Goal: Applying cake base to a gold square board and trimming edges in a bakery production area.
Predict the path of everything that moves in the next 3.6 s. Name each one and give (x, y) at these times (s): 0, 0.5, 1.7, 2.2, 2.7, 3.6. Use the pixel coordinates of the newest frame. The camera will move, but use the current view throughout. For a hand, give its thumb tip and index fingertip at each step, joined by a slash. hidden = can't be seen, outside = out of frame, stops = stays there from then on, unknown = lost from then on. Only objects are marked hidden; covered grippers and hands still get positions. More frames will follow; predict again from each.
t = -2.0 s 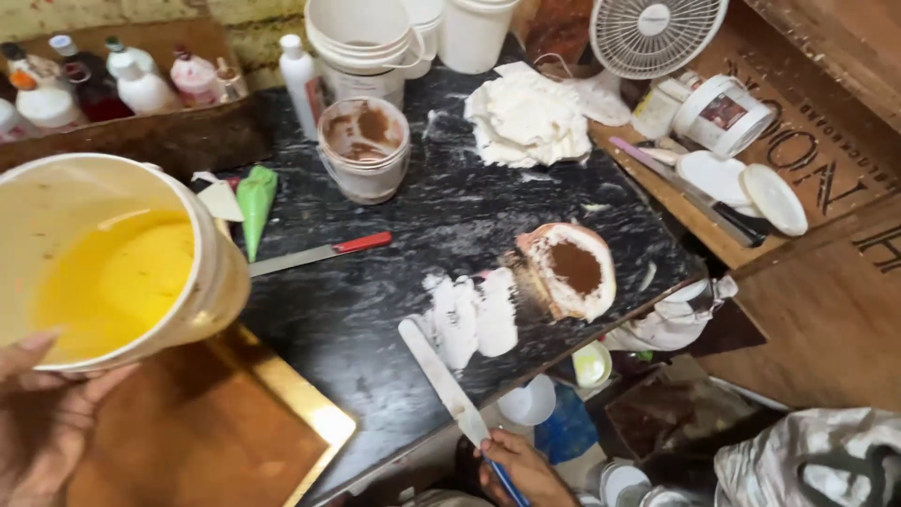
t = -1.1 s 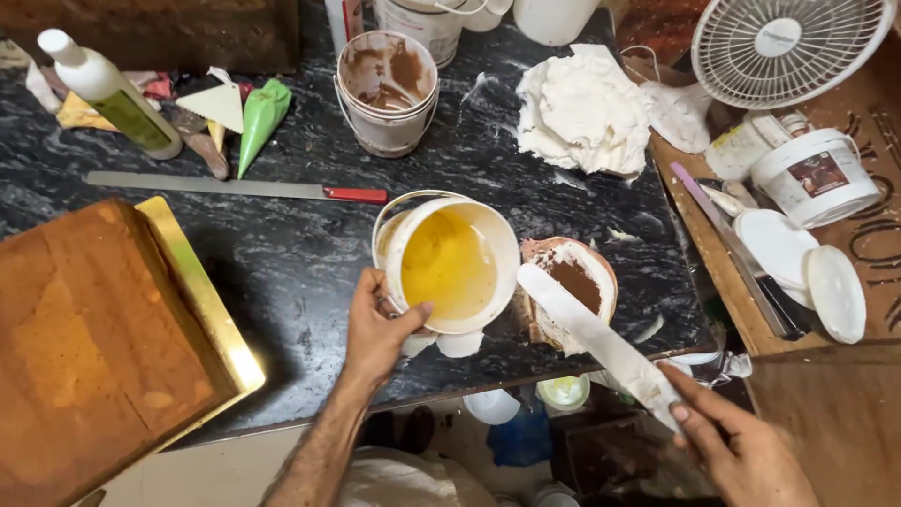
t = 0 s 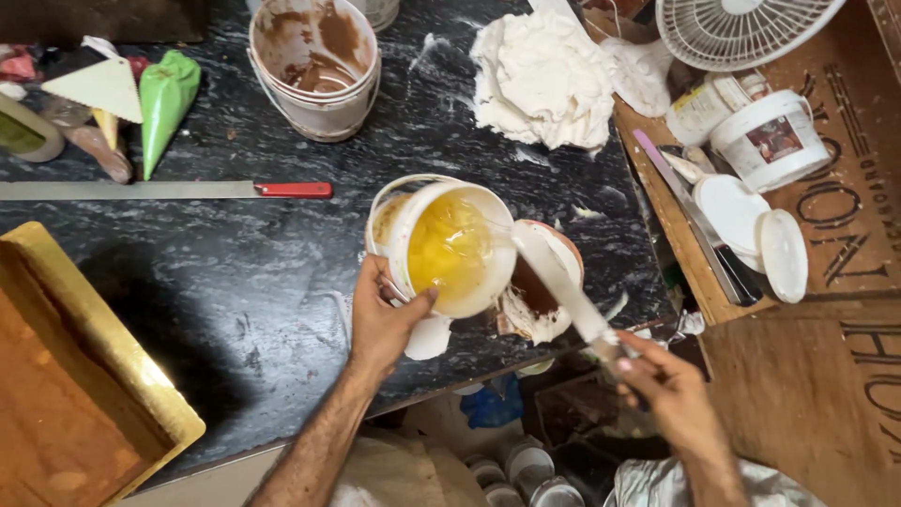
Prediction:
white plastic bucket of yellow liquid: (445, 248) (442, 236) (475, 250) (413, 124) (409, 112) hidden
palette knife with blue handle: (598, 335) (669, 346) (556, 338) (671, 357) (559, 347) (565, 319)
left hand: (434, 291)/(408, 268) (428, 275)/(403, 262) (453, 288)/(434, 266) (392, 153)/(371, 139) (385, 115)/(366, 126) (246, 468)/(248, 449)
right hand: (618, 372)/(614, 339) (678, 363)/(682, 335) (565, 344)/(557, 321) (674, 364)/(688, 344) (554, 376)/(561, 344) (560, 354)/(557, 311)

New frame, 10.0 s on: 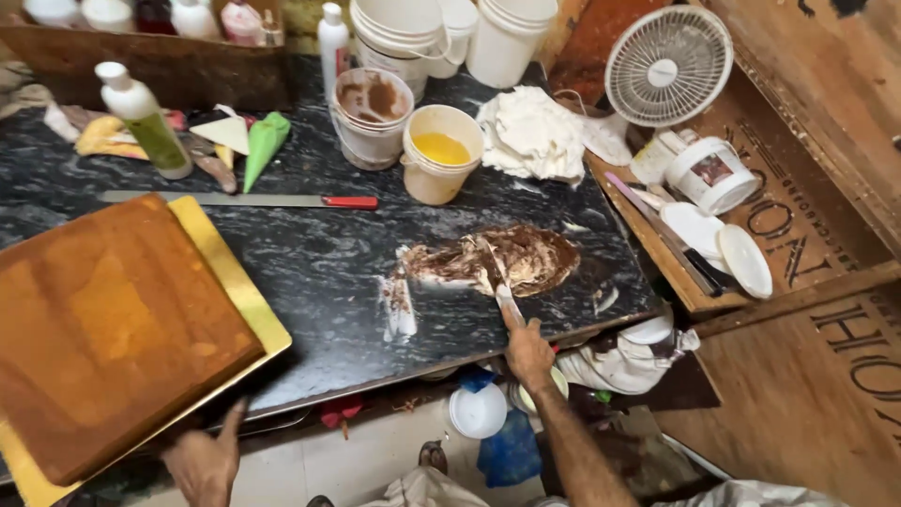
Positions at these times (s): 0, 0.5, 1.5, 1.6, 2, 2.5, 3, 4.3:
palette knife with blue handle: (511, 310) (602, 288) (551, 284) (554, 290) (538, 288) (537, 302) (524, 297) (544, 295)
left hand: (232, 416)/(192, 456) (283, 429)/(256, 419) unknown
right hand: (508, 334)/(501, 300) (610, 315)/(607, 292) (565, 318)/(549, 281) (560, 320)/(548, 286) (536, 311)/(532, 281) (551, 325)/(531, 298) (523, 319)/(518, 293) (544, 316)/(539, 294)

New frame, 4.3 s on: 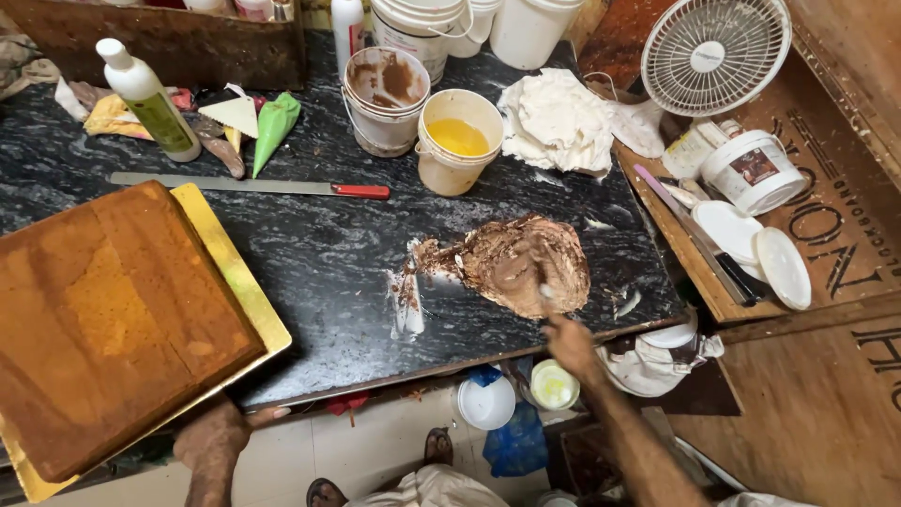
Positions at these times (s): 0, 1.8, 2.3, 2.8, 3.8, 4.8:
palette knife with blue handle: (549, 307) (515, 363) (609, 312) (585, 295) (490, 324) (441, 305)
right hand: (547, 331)/(544, 305) (527, 361)/(516, 364) (614, 324)/(622, 306) (589, 319)/(576, 290) (518, 349)/(498, 326) (447, 332)/(447, 318)

